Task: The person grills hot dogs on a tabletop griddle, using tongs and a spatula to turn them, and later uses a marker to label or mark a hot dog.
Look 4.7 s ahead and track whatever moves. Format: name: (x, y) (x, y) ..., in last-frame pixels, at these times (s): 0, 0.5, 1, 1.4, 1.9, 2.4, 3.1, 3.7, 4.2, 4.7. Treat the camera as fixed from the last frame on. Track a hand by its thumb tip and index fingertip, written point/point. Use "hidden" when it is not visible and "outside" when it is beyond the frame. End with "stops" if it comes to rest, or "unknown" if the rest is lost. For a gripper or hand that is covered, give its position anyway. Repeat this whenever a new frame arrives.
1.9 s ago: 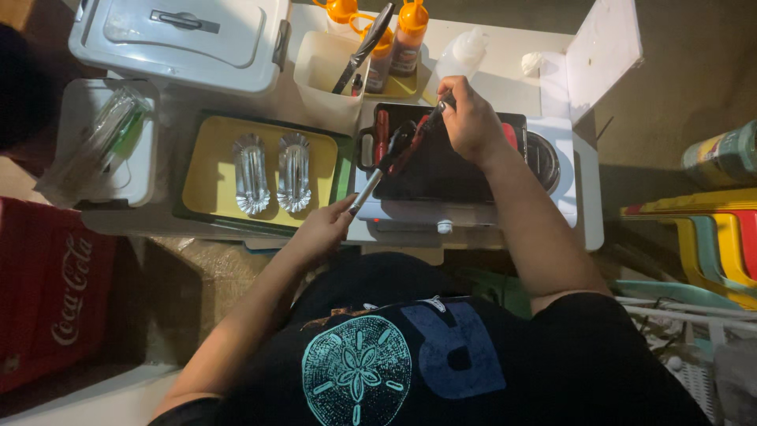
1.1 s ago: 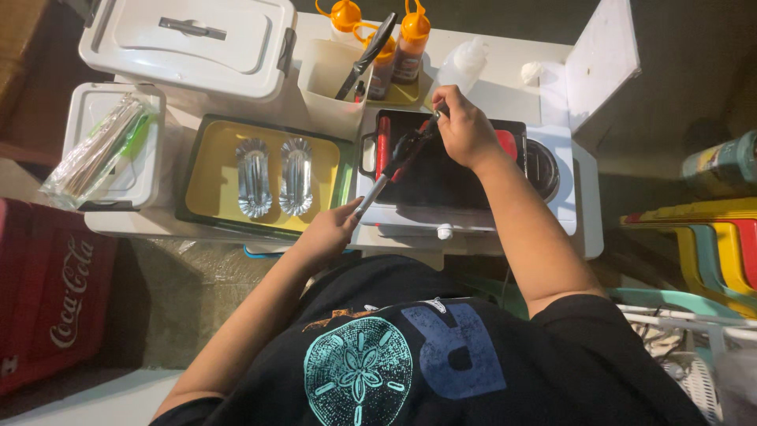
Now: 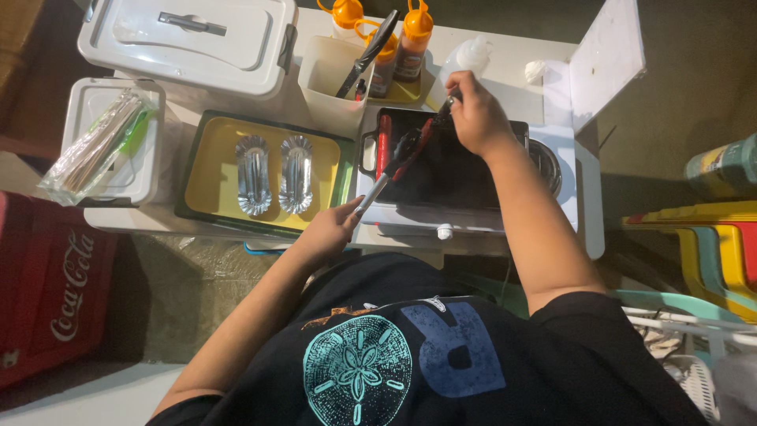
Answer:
metal tongs with black tips: (384, 179) (377, 166) (366, 185) (368, 184) (366, 183) (368, 185) (373, 188) (367, 186) (369, 166) (365, 175)
red silicone spatula: (500, 150) (500, 150) (500, 150) (500, 150) (500, 150) (500, 150) (500, 150) (500, 150) (500, 150) (541, 180)
small black-handled knife: (446, 108) (454, 111) (427, 124) (420, 131) (427, 133) (417, 142) (427, 132) hidden hidden hidden
left hand: (359, 214)/(360, 196) (351, 205)/(354, 186) (340, 219)/(343, 201) (341, 220)/(345, 202) (339, 219)/(342, 200) (342, 221)/(346, 203) (341, 227)/(346, 210) (334, 227)/(340, 209) (339, 209)/(337, 189) (336, 212)/(337, 199)
right hand: (456, 101)/(453, 82) (465, 104)/(466, 91) (432, 121)/(431, 107) (427, 125)/(425, 112) (436, 127)/(434, 115) (421, 142)/(420, 128) (430, 128)/(430, 117) (394, 103)/(387, 78) (458, 205)/(462, 196) (534, 225)/(541, 223)

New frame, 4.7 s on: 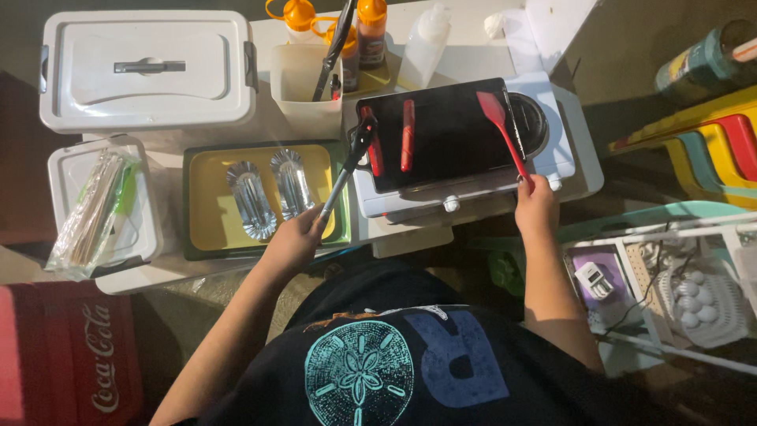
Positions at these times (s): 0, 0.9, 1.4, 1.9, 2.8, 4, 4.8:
metal tongs with black tips: (344, 175) (386, 179) (372, 177) (331, 174) (360, 178) (373, 182) (353, 182)
red silicone spatula: (506, 136) (479, 163) (427, 175) (453, 162) (459, 174) (446, 173) (428, 160)
red hot dog: (407, 135) (439, 133) (391, 149) (430, 149) stops
left hand: (325, 218)/(323, 205) (371, 210)/(369, 193) (358, 209)/(353, 194) (323, 218)/(315, 202) (346, 219)/(342, 205) (349, 222)/(348, 210) (339, 222)/(335, 210)
right hand: (520, 183)/(527, 179) (488, 209)/(493, 196) (451, 212)/(449, 197) (477, 205)/(478, 188) (467, 226)/(475, 199) (455, 226)/(460, 202) (448, 209)/(448, 183)

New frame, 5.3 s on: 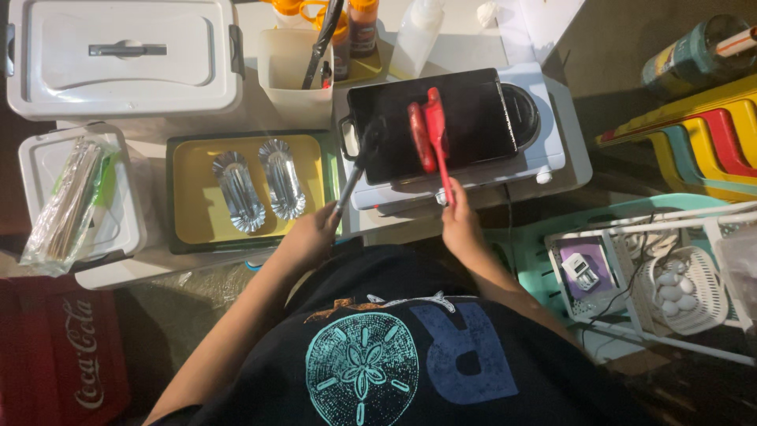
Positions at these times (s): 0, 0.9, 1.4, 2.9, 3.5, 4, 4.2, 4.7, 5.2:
metal tongs with black tips: (356, 173) (348, 168) (346, 165) (349, 157) (344, 161) (362, 161) (352, 162) (340, 161) (342, 158)
red silicone spatula: (440, 151) (441, 147) (422, 152) (467, 139) (429, 142) (436, 150) (428, 144) (414, 149) (465, 141)
red hot dog: (435, 106) (435, 127) (433, 125) (433, 125) (402, 128) (416, 128) (403, 130) (396, 123) (449, 112)
red hot dog: (421, 136) (421, 136) (421, 136) (421, 136) (421, 136) (396, 134) (391, 133) (374, 130) (374, 130)
left hand: (337, 213)/(333, 203) (338, 205)/(332, 193) (334, 204)/(332, 190) (337, 196)/(337, 183) (331, 200)/(330, 188) (347, 200)/(343, 183) (342, 200)/(338, 182) (329, 201)/(326, 187) (331, 199)/(329, 186)
right hand: (447, 205)/(450, 178) (453, 204)/(455, 177) (437, 206)/(437, 178) (468, 191)/(474, 163) (445, 198)/(446, 172) (443, 202)/(447, 174) (439, 203)/(442, 174) (433, 205)/(432, 176) (466, 194)/(473, 167)

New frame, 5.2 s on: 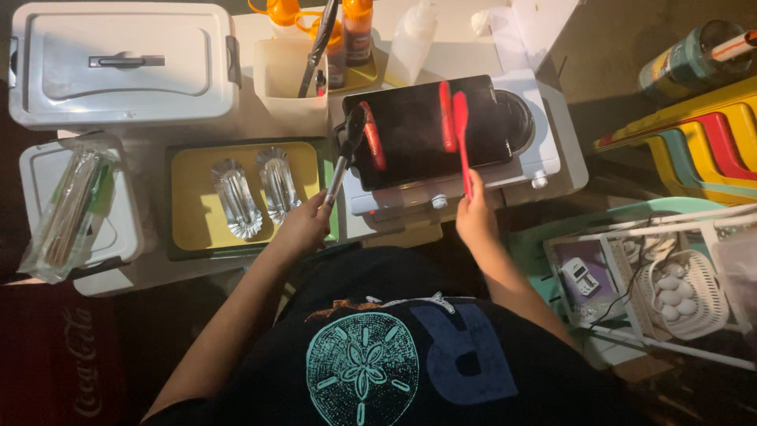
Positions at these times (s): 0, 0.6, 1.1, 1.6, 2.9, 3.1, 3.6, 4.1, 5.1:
metal tongs with black tips: (342, 162) (344, 160) (371, 166) (357, 167) (375, 121) (351, 122) (303, 146) (344, 171) (356, 134)
red silicone spatula: (464, 144) (426, 129) (429, 136) (451, 134) (487, 120) (461, 119) (444, 116) (454, 139) (473, 152)
red hot dog: (447, 116) (384, 117) (397, 121) (403, 117) (404, 91) (363, 97) stops
red hot dog: (373, 136) (373, 136) (402, 143) (399, 135) (392, 128) (392, 128) (392, 128) (392, 128) (419, 110)
left hand: (330, 203)/(328, 190) (331, 199)/(329, 185) (355, 206)/(352, 190) (339, 208)/(334, 192) (360, 151)/(358, 150) (337, 162)/(335, 149) (293, 194)/(286, 179) (324, 208)/(320, 192) (345, 175)/(337, 163)
right hand: (465, 197)/(472, 170) (443, 174)/(442, 148) (453, 177)/(451, 154) (478, 181)/(476, 158) (510, 152)/(508, 133) (484, 152)/(483, 133) (469, 148)/(466, 128) (486, 173)/(481, 153) (511, 185)/(505, 164)

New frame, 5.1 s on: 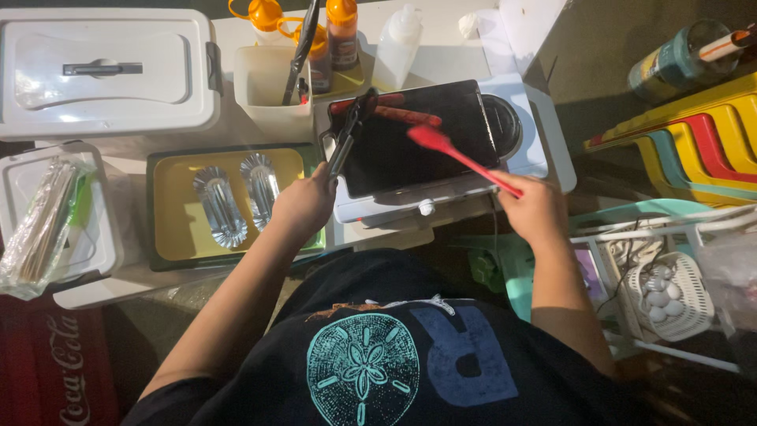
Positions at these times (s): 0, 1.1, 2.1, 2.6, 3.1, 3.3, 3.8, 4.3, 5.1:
metal tongs with black tips: (345, 140) (383, 131) (292, 163) (271, 168) (274, 167) (277, 166) (289, 162) (299, 168) (299, 165)
red silicone spatula: (461, 157) (474, 132) (441, 107) (383, 107) (378, 95) (370, 87) (357, 64) (364, 65) (381, 92)
red hot dog: (364, 103) (364, 103) (364, 103) (364, 103) (364, 103) (364, 103) (364, 103) (364, 103) (338, 112)
red hot dog: (407, 116) (396, 87) stops
left hand: (334, 181)/(326, 169) (373, 166)/(369, 159) (284, 216)/(277, 202) (267, 222)/(258, 209) (268, 220)/(261, 206) (271, 222)/(263, 207) (283, 209)/(273, 198) (281, 205)/(266, 186) (276, 203)/(264, 179)
right hand: (499, 189)/(493, 169) (506, 160)/(501, 144) (474, 128)/(468, 114) (419, 116)/(409, 108) (411, 100)/(401, 94) (408, 83)/(398, 76) (388, 37)/(387, 39) (394, 23)/(395, 38) (416, 65)/(410, 70)

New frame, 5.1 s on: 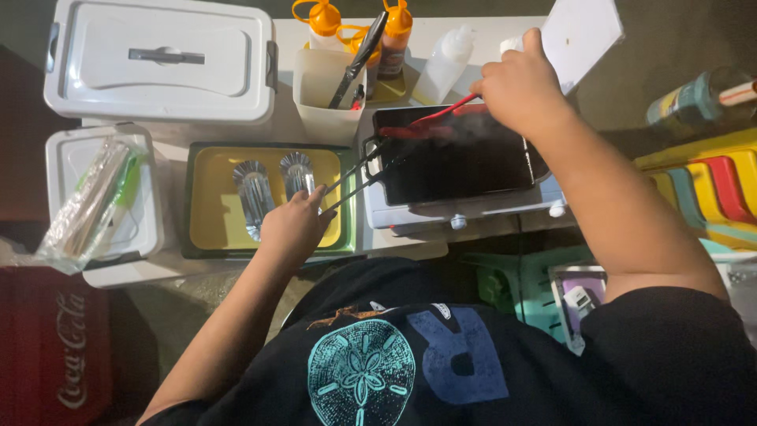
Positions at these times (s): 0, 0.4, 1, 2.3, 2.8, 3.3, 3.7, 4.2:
metal tongs with black tips: (358, 178) (359, 185) (360, 193) (376, 175) (378, 176) (370, 165) (341, 175) (339, 177)
red silicone spatula: (447, 111) (428, 87) (430, 106) (450, 109) (451, 111) (453, 96) (462, 110) (460, 130)
red hot dog: (416, 133) (403, 136) (403, 136) (425, 132) (433, 132) (442, 134) stops
left hand: (333, 214)/(321, 188) (343, 219)/(331, 195) (344, 227)/(330, 203) (358, 213)/(340, 192) (363, 211)/(352, 190) (360, 200)/(344, 180) (332, 212)/(318, 191) (327, 217)/(310, 193)
right hand: (488, 89)/(480, 92) (467, 63)/(461, 72) (480, 106)/(473, 102) (501, 111)/(496, 109) (485, 103)/(483, 104) (492, 97)/(488, 95) (505, 115)/(500, 112) (508, 126)/(507, 126)

